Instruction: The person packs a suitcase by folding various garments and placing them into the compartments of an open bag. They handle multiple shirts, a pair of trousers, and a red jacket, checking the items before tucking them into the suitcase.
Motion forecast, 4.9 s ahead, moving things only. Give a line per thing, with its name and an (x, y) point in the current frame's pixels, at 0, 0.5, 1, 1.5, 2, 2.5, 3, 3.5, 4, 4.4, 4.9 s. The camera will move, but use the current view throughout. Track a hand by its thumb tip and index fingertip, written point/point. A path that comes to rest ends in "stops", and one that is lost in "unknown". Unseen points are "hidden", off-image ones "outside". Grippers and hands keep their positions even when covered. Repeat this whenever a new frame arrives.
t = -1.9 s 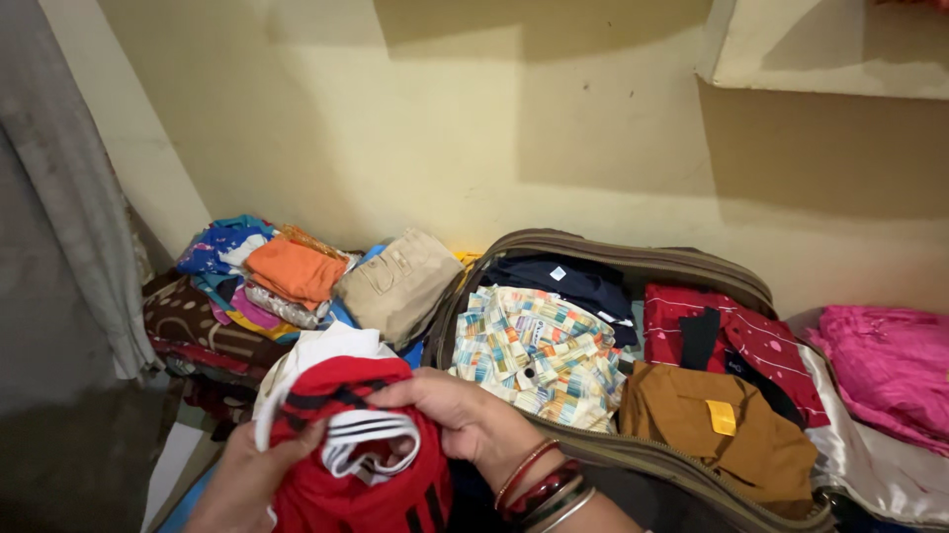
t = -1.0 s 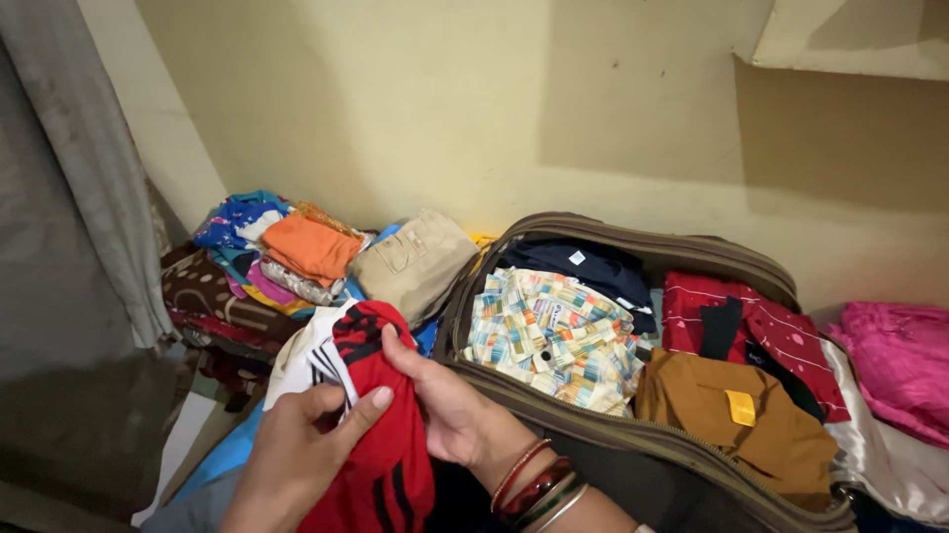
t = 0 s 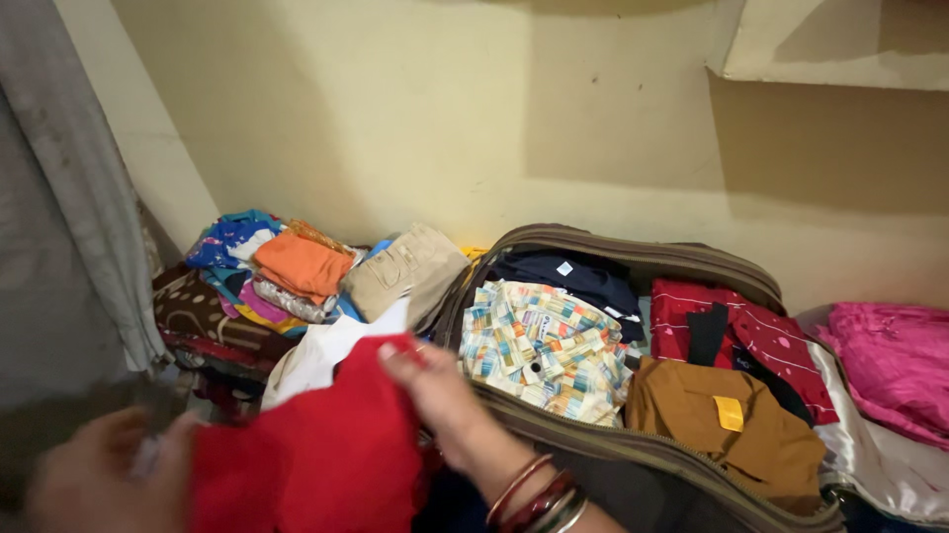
red polo shirt with white striped collar: (319, 452) (327, 488) (308, 468) (331, 459) (294, 468) (271, 473) (252, 481) (272, 504) (271, 488) (275, 503) (301, 477)
left hand: (178, 420)/(131, 425) (251, 424)/(264, 412) (175, 419)/(193, 406) (231, 434)/(230, 425) (192, 414)/(188, 404) (129, 464)/(115, 464) (92, 462)/(81, 460) (132, 424)/(132, 423) (79, 474)/(70, 472) (89, 476)/(91, 474) (209, 441)/(183, 438)
right hand: (385, 355)/(372, 354) (313, 454)/(297, 432) (339, 378)/(353, 403) (350, 352)/(336, 343) (349, 438)/(338, 424) (394, 360)/(382, 377) (409, 410)/(385, 404) (387, 500)/(403, 470) (411, 358)/(402, 356) (385, 374)/(372, 414) (395, 360)/(376, 373)

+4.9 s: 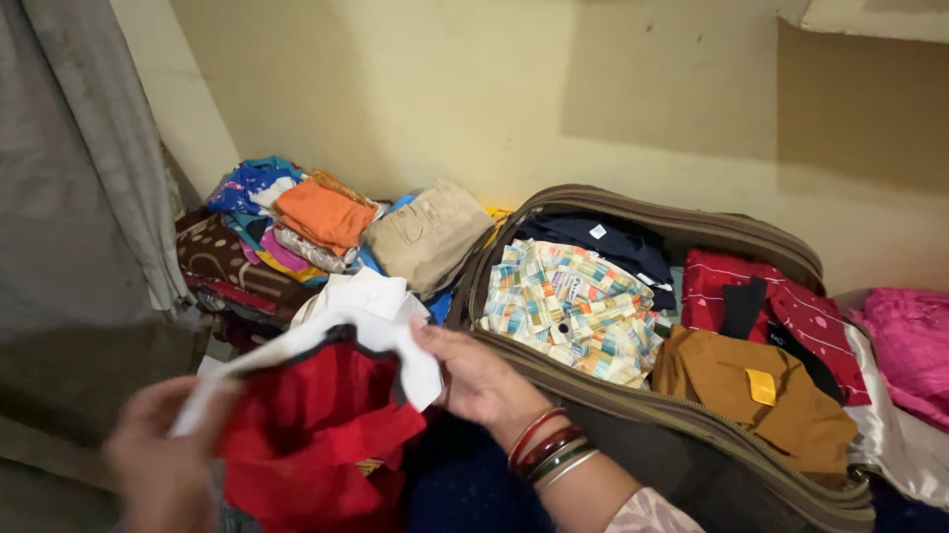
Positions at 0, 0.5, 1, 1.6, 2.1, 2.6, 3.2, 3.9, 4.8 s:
red polo shirt with white striped collar: (319, 426) (323, 453) (308, 457) (317, 462) (316, 446) (312, 448) (318, 439) (317, 433) (313, 457)
left hand: (229, 386)/(203, 382) (400, 436)/(380, 409) (385, 419)/(378, 412) (379, 430)/(379, 419) (385, 437)/(388, 427) (382, 412)/(373, 416) (379, 418)/(375, 414) (374, 419)/(373, 417) (394, 414)/(387, 399)
right hand: (416, 319)/(397, 331) (412, 418)/(410, 411) (398, 442)/(401, 418) (395, 413)/(397, 425) (392, 417)/(397, 415) (390, 421)/(388, 418) (390, 419)/(391, 415) (397, 422)/(395, 417) (403, 409)/(402, 414)

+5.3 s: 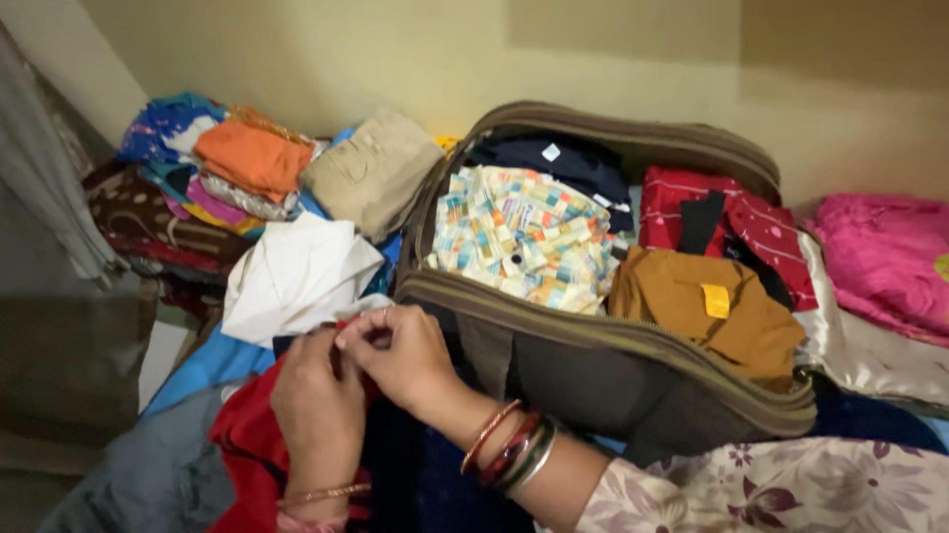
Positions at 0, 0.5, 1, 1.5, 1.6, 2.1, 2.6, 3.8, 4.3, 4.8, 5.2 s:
red polo shirt with white striped collar: (267, 429) (266, 461) (272, 430) (300, 407) (302, 404) (352, 384) (388, 429) (408, 434) (409, 423) (396, 403) (400, 412)
left hand: (349, 345)/(340, 335) (346, 345)/(344, 341) (351, 404)/(356, 394) (339, 406)/(347, 390) (341, 407)/(350, 388) (334, 325)/(331, 313) (380, 312)/(379, 305) (407, 377)/(403, 366) (397, 375)/(387, 371) (381, 377)/(366, 374) (386, 380)/(377, 377)
right hand: (346, 338)/(346, 339) (361, 345)/(369, 339) (382, 392)/(385, 390) (374, 406)/(382, 387) (366, 404)/(372, 390) (346, 404)/(370, 332) (402, 385)/(406, 355) (426, 366)/(426, 358) (417, 381)/(430, 379) (413, 389)/(411, 379) (415, 389)/(413, 384)

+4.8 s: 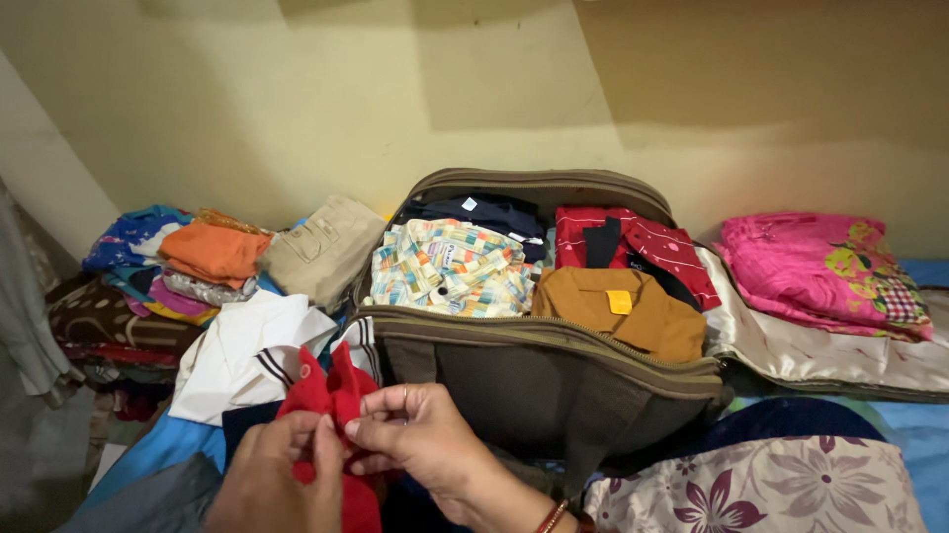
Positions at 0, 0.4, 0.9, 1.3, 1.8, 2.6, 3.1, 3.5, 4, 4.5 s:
red polo shirt with white striped collar: (341, 444) (346, 455) (347, 503) (341, 531) (335, 524) (371, 519) (364, 516) (373, 531) outside (369, 514)
left hand: (328, 423)/(315, 423) (335, 429)/(328, 428) (340, 424)/(349, 425) (356, 403)/(358, 408) (350, 400)/(350, 411) (332, 435)/(343, 424) (323, 399)/(341, 413) (382, 386)/(385, 407) (362, 391)/(362, 391) (306, 395)/(299, 380)
right hand: (354, 425)/(354, 418) (356, 425)/(356, 422) (362, 424)/(362, 421) (365, 413)/(367, 407) (367, 406)/(376, 404) (400, 425)/(389, 419) (423, 511)/(435, 472) (424, 511)/(430, 477) (383, 426)/(423, 340) (444, 394)/(435, 382)

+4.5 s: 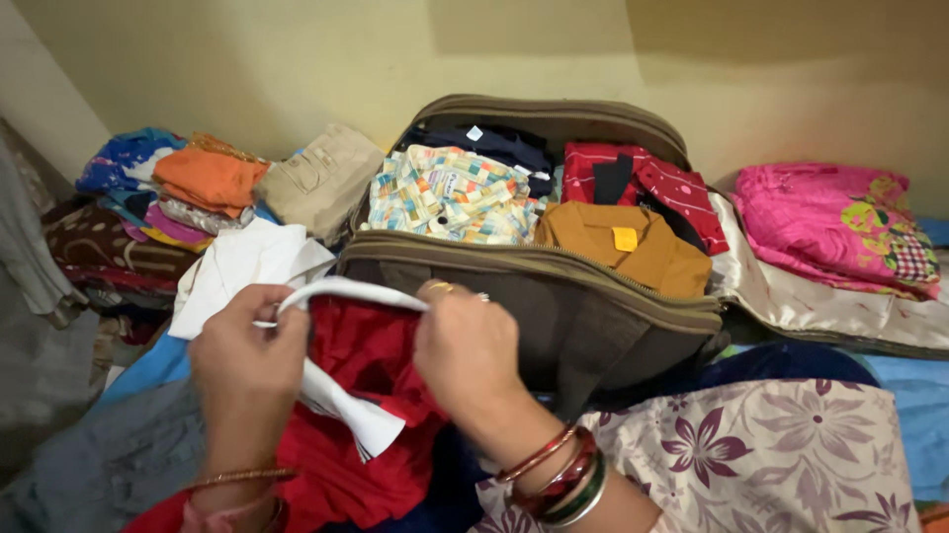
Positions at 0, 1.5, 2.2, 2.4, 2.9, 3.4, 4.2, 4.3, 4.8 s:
red polo shirt with white striped collar: (356, 422) (209, 321) (293, 384) (299, 391) (244, 420) (266, 405) (295, 407) (303, 391) (302, 379)
left hand: (294, 308)/(288, 295) (76, 286)/(44, 309) (261, 397)/(252, 396) (290, 395)/(274, 394) (349, 396)/(331, 397) (350, 403)/(333, 396) (280, 371)/(275, 369) (330, 391)/(294, 375) (345, 466)/(363, 418)
right hand: (432, 316)/(424, 304) (292, 166)/(273, 160) (327, 288)/(340, 272) (340, 313)/(353, 270) (323, 354)/(277, 321) (367, 345)/(338, 313) (327, 353)/(311, 332) (339, 335)/(319, 317) (399, 319)/(373, 311)

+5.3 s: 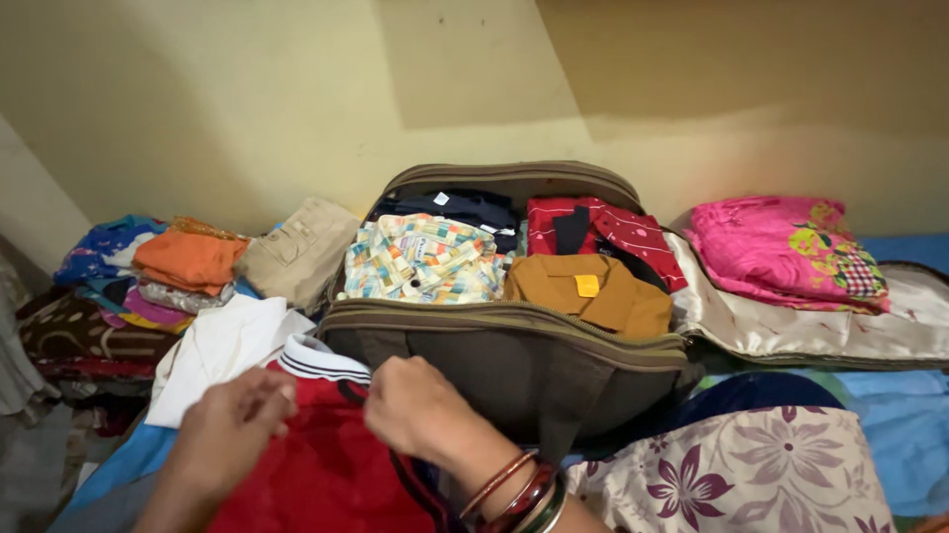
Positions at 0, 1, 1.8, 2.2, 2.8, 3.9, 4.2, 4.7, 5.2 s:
red polo shirt with white striped collar: (326, 459) (296, 441) (289, 490) (301, 489) (286, 482) (301, 509) (308, 511) (301, 512) (302, 505)
left hand: (291, 390)/(295, 392) (272, 392)/(276, 377) (265, 467)/(259, 466) (266, 447)/(253, 438) (272, 486)/(249, 479) (327, 447)/(328, 443) (323, 443)/(328, 438) (300, 452)/(308, 445) (295, 462)/(303, 453)
right hand: (375, 403)/(378, 409) outside/(254, 532) (346, 498)/(370, 481) (299, 424)/(339, 375) (333, 439)/(311, 437) (349, 444)/(344, 435) (341, 446)/(340, 433) (312, 453)/(315, 437) (309, 464)/(313, 450)

